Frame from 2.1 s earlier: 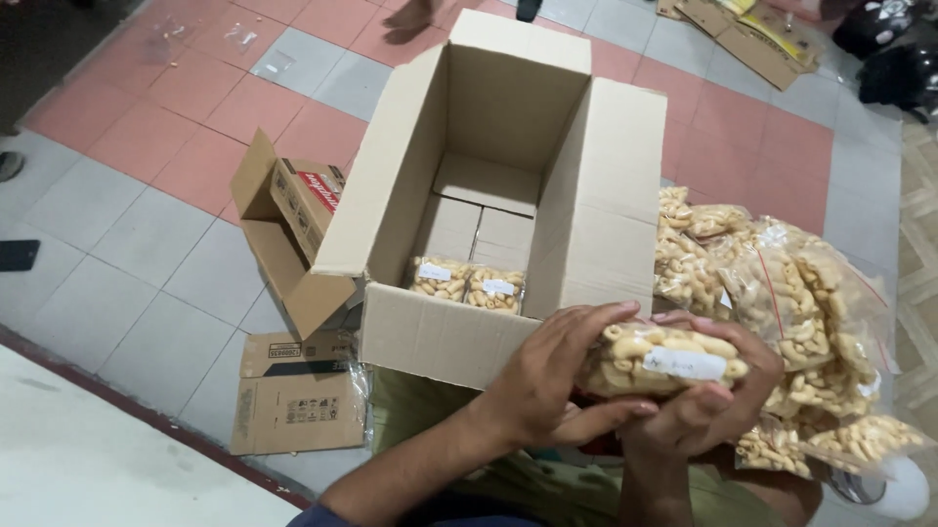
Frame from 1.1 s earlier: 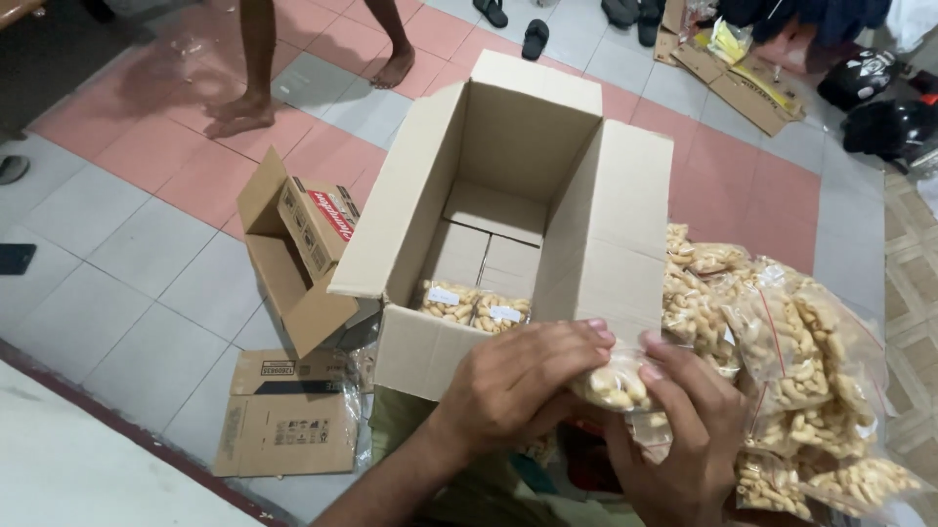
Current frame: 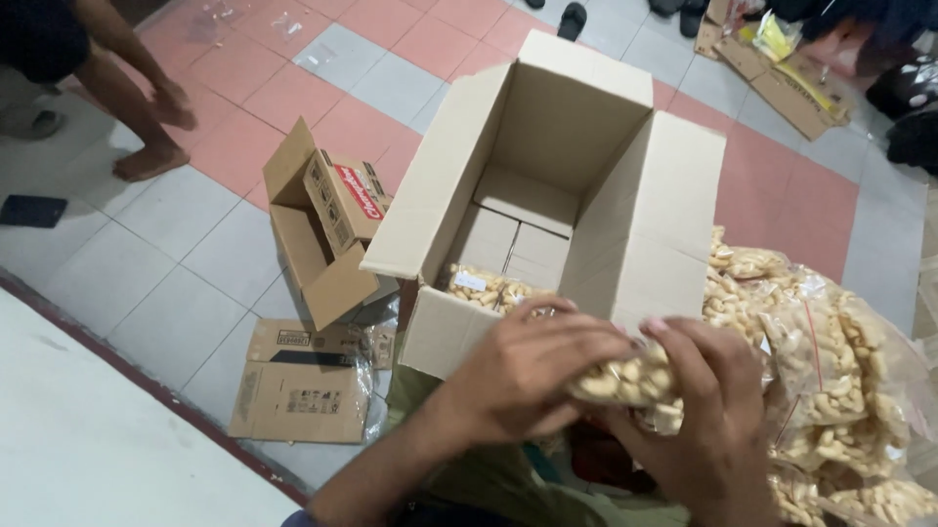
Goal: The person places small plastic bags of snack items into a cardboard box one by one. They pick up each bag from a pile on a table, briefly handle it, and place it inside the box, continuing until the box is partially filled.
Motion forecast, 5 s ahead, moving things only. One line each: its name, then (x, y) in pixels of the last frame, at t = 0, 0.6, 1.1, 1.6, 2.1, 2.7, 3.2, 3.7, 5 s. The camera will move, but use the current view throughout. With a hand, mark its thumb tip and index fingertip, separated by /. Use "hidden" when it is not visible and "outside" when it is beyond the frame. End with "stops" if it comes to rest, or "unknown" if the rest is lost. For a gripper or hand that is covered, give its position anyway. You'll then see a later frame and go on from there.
clear zip bag of snacks: (630, 378) (612, 186) (549, 267) (541, 258) stops
clear zip bag of snacks: hidden hidden hidden hidden hidden (811, 329) (833, 342) (918, 360) (801, 351)
large open cardboard box: (535, 212) (544, 218) (541, 206) (546, 206) (550, 210) (578, 215) stops
left hand: (610, 400)/(627, 348) (544, 356)/(526, 302) (520, 290)/(499, 316) (524, 309)/(508, 312) (542, 334)/(517, 316) (534, 340)/(521, 326) (522, 340)/(516, 324) (538, 347)/(511, 324) (526, 342)/(505, 317)
right hand: (593, 393)/(655, 326) (621, 213)/(629, 146) (555, 250)/(535, 225) (551, 246)/(550, 250) (665, 262)/(650, 231) (737, 343)/(757, 323) (842, 366)/(868, 351) (936, 413)/(929, 358) (847, 373)/(880, 366)

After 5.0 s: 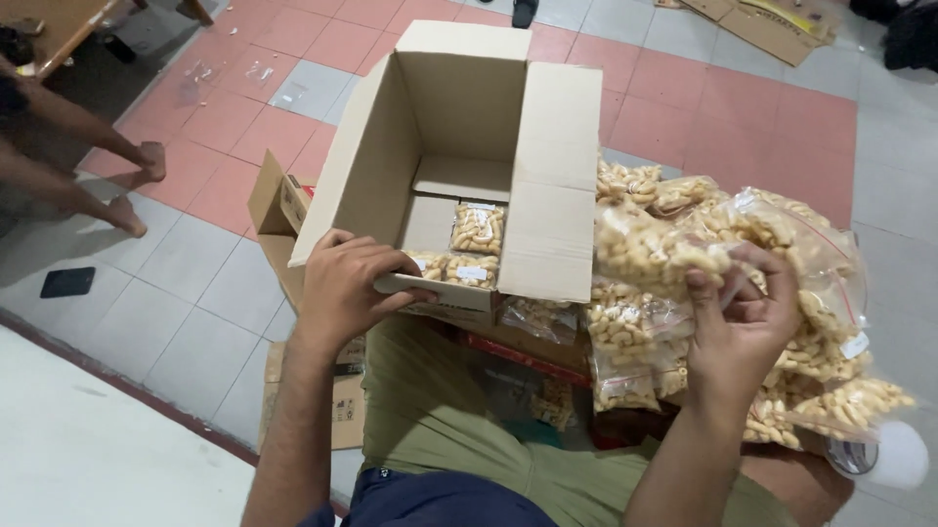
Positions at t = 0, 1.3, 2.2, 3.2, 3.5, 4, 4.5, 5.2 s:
clear zip bag of snacks: (660, 252) (698, 289) (692, 342) (617, 372) (607, 326) (620, 299) (622, 305) (628, 298)
left hand: (433, 297)/(409, 278) (437, 295)/(414, 277) (436, 303)/(421, 277) (595, 376)/(591, 353) (610, 343)/(567, 292) (604, 296)/(593, 290) (605, 290)/(599, 298) (591, 276)/(598, 286)
right hand: (698, 262)/(730, 250) (722, 255)/(757, 250) (777, 311)/(765, 291) (711, 355)/(674, 324) (632, 340)/(613, 298) (643, 316)/(695, 266) (630, 320)/(711, 279) (609, 330)/(637, 290)

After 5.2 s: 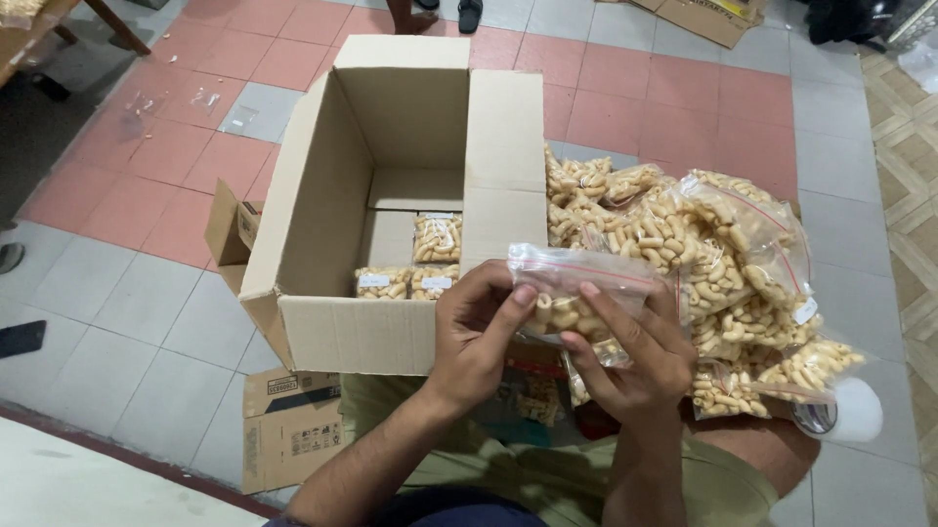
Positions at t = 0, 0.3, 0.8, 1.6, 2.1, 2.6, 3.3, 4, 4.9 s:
clear zip bag of snacks: (575, 300) (573, 298) (559, 297) (546, 337) (588, 356) (571, 358) (512, 327) (459, 306) (469, 305)
left hand: (534, 283)/(543, 291) (531, 279)/(531, 283) (520, 269)/(523, 293) (531, 349)/(475, 290) (581, 403)/(574, 318) (570, 384)/(552, 335) (503, 325)/(485, 297) (443, 289)/(432, 272) (464, 332)/(436, 259)
right hand: (562, 332)/(583, 290) (547, 325)/(584, 272) (537, 328)/(576, 274) (534, 357)/(565, 317) (603, 377)/(611, 331) (596, 382)/(590, 332) (519, 331)/(530, 308) (449, 357)/(488, 280) (486, 325)/(504, 271)

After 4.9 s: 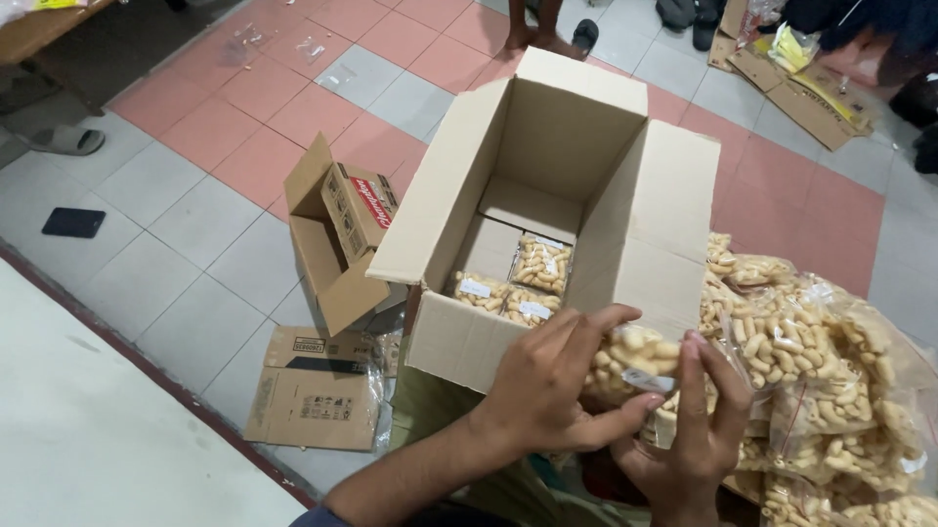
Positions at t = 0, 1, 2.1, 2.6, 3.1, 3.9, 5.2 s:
clear zip bag of snacks: (633, 366) (619, 357) (495, 235) (487, 257) stops
clear zip bag of snacks: (784, 340) (784, 340) hidden hidden hidden (791, 345) (816, 384)
large open cardboard box: (535, 220) (535, 220) (541, 211) (547, 214) (550, 202) (540, 215) (540, 216)
left hand: (651, 403)/(633, 317) (594, 381)/(611, 312) (546, 309)/(529, 325) (551, 318)/(529, 322) (555, 342)/(544, 325) (556, 347)/(539, 328) (549, 340)/(543, 328)
right hand: (636, 389)/(694, 348) (632, 400)/(649, 325) (501, 225)/(499, 212) (488, 225)/(495, 213) (621, 292)/(603, 238) (825, 382)/(849, 358) (897, 413)/(904, 415)

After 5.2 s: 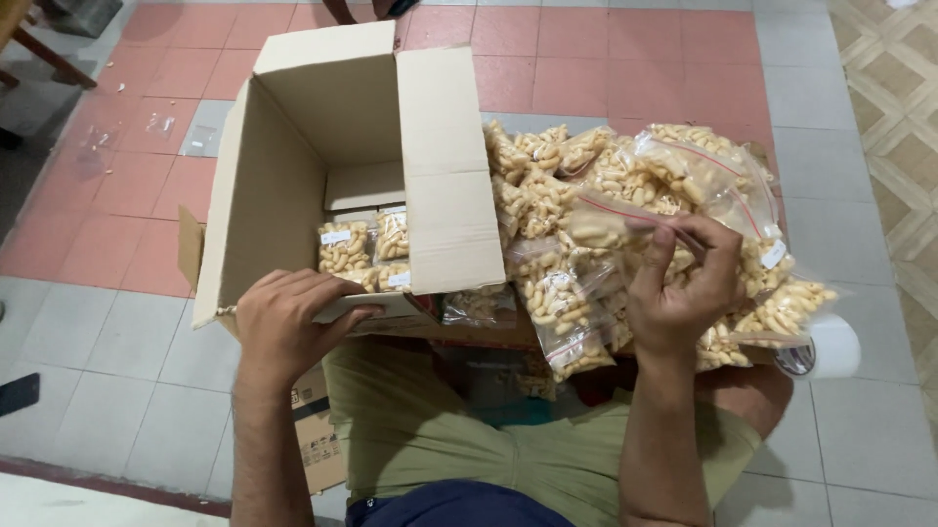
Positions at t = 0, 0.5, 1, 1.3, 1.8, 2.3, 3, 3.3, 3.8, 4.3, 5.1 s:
clear zip bag of snacks: (623, 227) (654, 240) (608, 213) (606, 188) (579, 186) (554, 213) (561, 221) (557, 220) (549, 218) (549, 220) (553, 231)
large open cardboard box: (349, 187) (351, 186) (346, 184) (349, 179) (340, 173) (316, 186) (316, 181) (315, 183) (314, 181) (313, 183) (304, 188)
left hand: (366, 303)/(354, 295) (375, 307)/(352, 294) (363, 309)/(353, 298) (365, 309)/(355, 299) (370, 308)/(358, 296) (364, 306)/(350, 296) (372, 302)/(349, 290) (372, 302)/(349, 288) (373, 302)/(348, 292) (365, 302)/(346, 294) (372, 321)/(356, 289)
right hand: (660, 224)/(673, 222) (708, 214)/(739, 220) (637, 212)/(605, 214) (585, 218)/(597, 183) (550, 211)/(595, 168) (524, 236)/(529, 230) (540, 224)/(543, 214) (533, 224)/(537, 216) (527, 225)/(527, 221) (525, 226)/(523, 229) (528, 244)/(541, 222)

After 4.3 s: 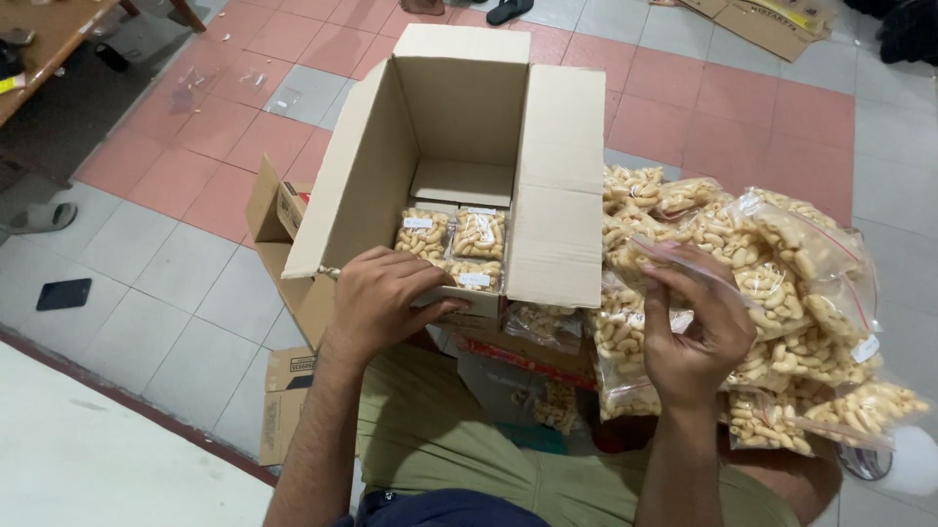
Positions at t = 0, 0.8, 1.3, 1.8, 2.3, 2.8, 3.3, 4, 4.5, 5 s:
clear zip bag of snacks: (679, 268) (684, 280) (688, 287) (677, 292) (621, 331) (623, 324) (618, 309) (618, 327) (610, 336) (598, 340)
left hand: (460, 300)/(445, 288) (472, 321)/(462, 287) (480, 307)/(457, 281) (487, 311)/(468, 268) (596, 335)/(598, 308) (585, 327)/(583, 294) (583, 327)/(581, 320) (584, 339)/(586, 335) (570, 333)/(574, 331) (571, 336)/(540, 269)
right hand: (649, 267)/(650, 271) (651, 286)/(676, 270) (656, 289)/(678, 273) (648, 307)/(676, 287) (599, 349)/(611, 326) (594, 349)/(599, 323) (574, 348)/(605, 309) (579, 347)/(617, 326) (573, 352)/(614, 327) (556, 358)/(598, 329)

